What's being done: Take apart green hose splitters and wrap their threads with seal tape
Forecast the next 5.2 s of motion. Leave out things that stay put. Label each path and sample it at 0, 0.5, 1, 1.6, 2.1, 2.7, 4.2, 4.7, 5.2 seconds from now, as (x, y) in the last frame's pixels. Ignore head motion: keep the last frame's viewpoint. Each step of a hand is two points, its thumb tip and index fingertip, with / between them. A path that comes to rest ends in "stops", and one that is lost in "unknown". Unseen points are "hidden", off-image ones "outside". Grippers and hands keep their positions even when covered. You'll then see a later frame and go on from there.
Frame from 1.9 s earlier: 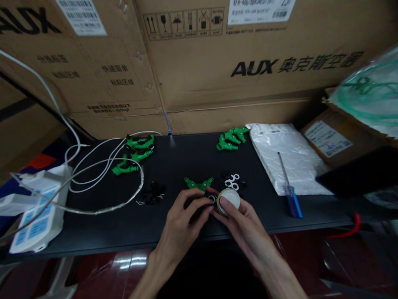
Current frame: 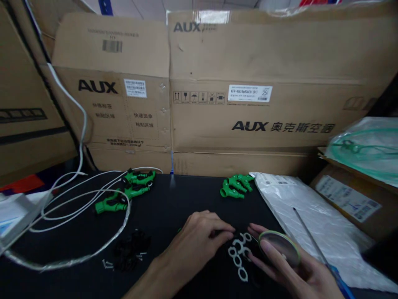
green Y-shaped hose splitter: (199, 243) (201, 247) (202, 206) (200, 208) (201, 213) (200, 217) (208, 205) stops
round pin badge: (280, 248) (273, 227) (234, 192) (228, 205) (227, 210) (226, 210) (227, 198) (225, 203) (226, 202)
white plastic washer: hidden hidden (206, 204) (204, 205) (206, 209) (207, 215) (204, 205) (202, 207) (200, 208)
left hand: (232, 231)/(239, 228) (174, 261)/(216, 258) (212, 217)/(213, 200) (206, 217)/(210, 200) (206, 219)/(210, 204) (205, 224)/(212, 208) (207, 218)/(207, 202) (206, 216)/(206, 211) (207, 219)/(203, 214)
right hand: (262, 239)/(251, 228) (253, 222)/(250, 237) (223, 191)/(222, 199) (212, 209)/(220, 220) (215, 211)/(216, 217) (213, 212)/(217, 221) (216, 198)/(214, 197) (210, 203)/(209, 199) (213, 202)/(212, 200)

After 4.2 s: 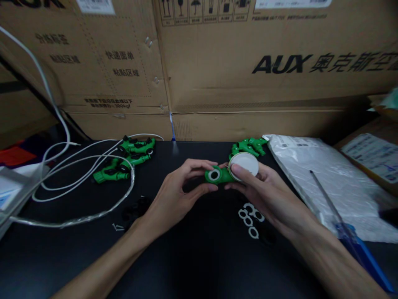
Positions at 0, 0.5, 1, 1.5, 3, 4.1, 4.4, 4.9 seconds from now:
green Y-shaped hose splitter: (219, 175) (214, 176) (217, 178) (260, 145) (218, 226) (197, 245) (194, 244) (193, 274)
round pin badge: (244, 166) (240, 171) (241, 170) (299, 142) (292, 234) (298, 243) (312, 249) (242, 238)
white plastic washer: (214, 175) (211, 177) (208, 179) (231, 210) hidden (232, 213) stops
left hand: (217, 189)/(217, 171) (215, 185)/(215, 180) (217, 189)/(212, 184) (234, 223)/(229, 208) (217, 228)/(218, 200) (201, 232)/(199, 210) (197, 229)/(195, 208) (203, 243)/(200, 216)
right hand: (230, 166)/(225, 165) (221, 173)/(219, 168) (225, 171)/(222, 168) (281, 138)/(276, 139) (276, 223)/(260, 215) (277, 236)/(272, 216) (280, 238)/(274, 221) (218, 238)/(218, 249)

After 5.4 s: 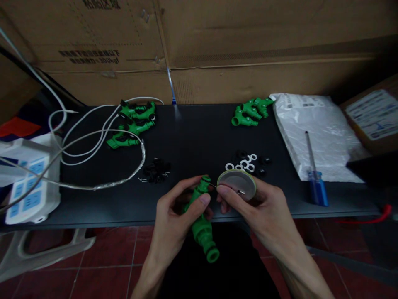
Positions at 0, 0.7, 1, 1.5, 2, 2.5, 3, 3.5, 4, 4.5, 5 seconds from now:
green Y-shaped hose splitter: (201, 220) (201, 228) (201, 226) (204, 215) (205, 225) (207, 226) (203, 215) (210, 190) (198, 177) (203, 166) (199, 172)
round pin badge: (236, 185) (238, 191) (238, 190) (238, 189) (238, 193) (235, 193) (242, 187) (234, 190) (233, 163) (226, 141) (220, 154)
black rubber O-ring: hidden hidden hidden hidden hidden hidden hidden hidden (198, 164) (198, 152) (198, 158)
left hand: (210, 195)/(206, 180) (211, 200)/(208, 191) (213, 197)/(211, 187) (212, 192)/(214, 177) (211, 192)/(217, 178) (209, 191)/(217, 179) (205, 186)/(206, 175) (209, 176)/(213, 168) (199, 169)/(207, 160) (201, 156)/(206, 152) (198, 160)/(203, 159)
right hand: (216, 190)/(218, 193) (217, 190)/(217, 196) (217, 189)/(216, 194) (218, 188)/(217, 193) (217, 193)/(216, 194) (214, 195)/(213, 195) (224, 187)/(221, 181) (222, 187)/(218, 182) (223, 164)/(223, 171) (211, 153)/(217, 153) (203, 164)/(212, 168)

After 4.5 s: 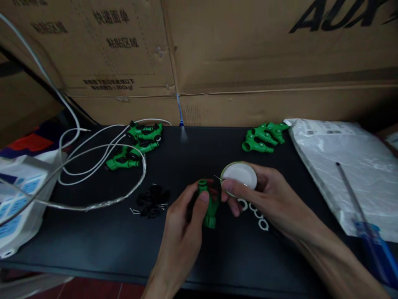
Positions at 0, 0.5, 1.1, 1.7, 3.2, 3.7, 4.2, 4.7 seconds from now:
green Y-shaped hose splitter: (208, 204) (202, 212) (204, 214) (204, 216) (202, 218) (200, 218) (202, 221) (205, 223)
round pin badge: (239, 178) (231, 192) (229, 192) (230, 192) (227, 197) (227, 198) (228, 195) (231, 193)
black rubber O-ring: (203, 184) (202, 192) (202, 193) (202, 194) hidden hidden hidden (203, 195)
left hand: (206, 191)/(213, 184) (202, 196)/(208, 192) (196, 194)/(202, 189) (196, 194)/(205, 190) (200, 189)/(206, 191) (194, 185)/(200, 188) (197, 186)/(204, 188) (206, 195)/(209, 189)
right hand: (219, 192)/(227, 193) (208, 205)/(219, 211) (205, 201)/(218, 212) (206, 200)/(215, 209) (204, 205)/(209, 210) (206, 200)/(212, 211) (206, 201)/(213, 210) (208, 199)/(215, 207)

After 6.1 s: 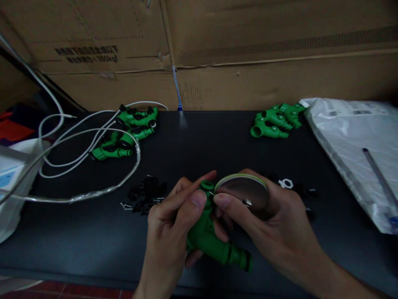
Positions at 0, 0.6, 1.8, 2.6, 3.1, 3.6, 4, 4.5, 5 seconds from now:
green Y-shaped hose splitter: (208, 233) (207, 232) (187, 213) (278, 170) (268, 169) (241, 171) (220, 160) (215, 174) (218, 186)
round pin badge: (242, 194) (241, 193) (227, 212) (356, 158) (338, 158) (304, 176) (289, 167) (264, 160) (263, 161)
black rubber O-ring: (208, 190) (208, 192) hidden hidden hidden hidden hidden (259, 205) (259, 205)
left hand: (206, 183)/(215, 177) (207, 188)/(213, 184) (166, 171)/(176, 176) (227, 199)/(225, 202) (271, 210)/(284, 212) (232, 194)/(253, 158) (240, 164)/(239, 140) (228, 150)/(221, 154) (229, 154)/(226, 159)
right hand: (208, 200)/(215, 209) (206, 208)/(214, 208) (203, 237)/(202, 233) unknown

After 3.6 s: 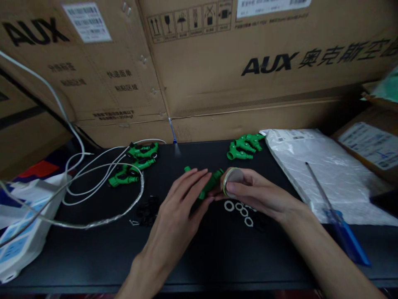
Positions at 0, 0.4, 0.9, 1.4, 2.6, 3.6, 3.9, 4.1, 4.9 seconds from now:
green Y-shaped hose splitter: (206, 183) (199, 178) (196, 188) (199, 195) (201, 202) (201, 204) (199, 204) (198, 203) (186, 188)
round pin badge: (233, 182) (230, 178) (222, 176) (223, 177) (223, 177) (222, 179) (222, 179) (221, 180) (207, 194)
left hand: (206, 199)/(211, 175) (211, 180)/(210, 165) (202, 172)/(202, 174) (204, 174)/(204, 178) (202, 175)/(205, 179) (201, 175)/(205, 180) (203, 173)/(210, 177) (203, 173)/(209, 178) (181, 160)/(185, 168)
right hand: (226, 186)/(221, 185) (221, 183)/(218, 182) (209, 182)/(215, 190) (209, 178)/(218, 194) (208, 179)/(215, 191) (206, 179)/(209, 188) (205, 181)/(208, 188) (205, 179)/(208, 189) (192, 201)/(189, 205)

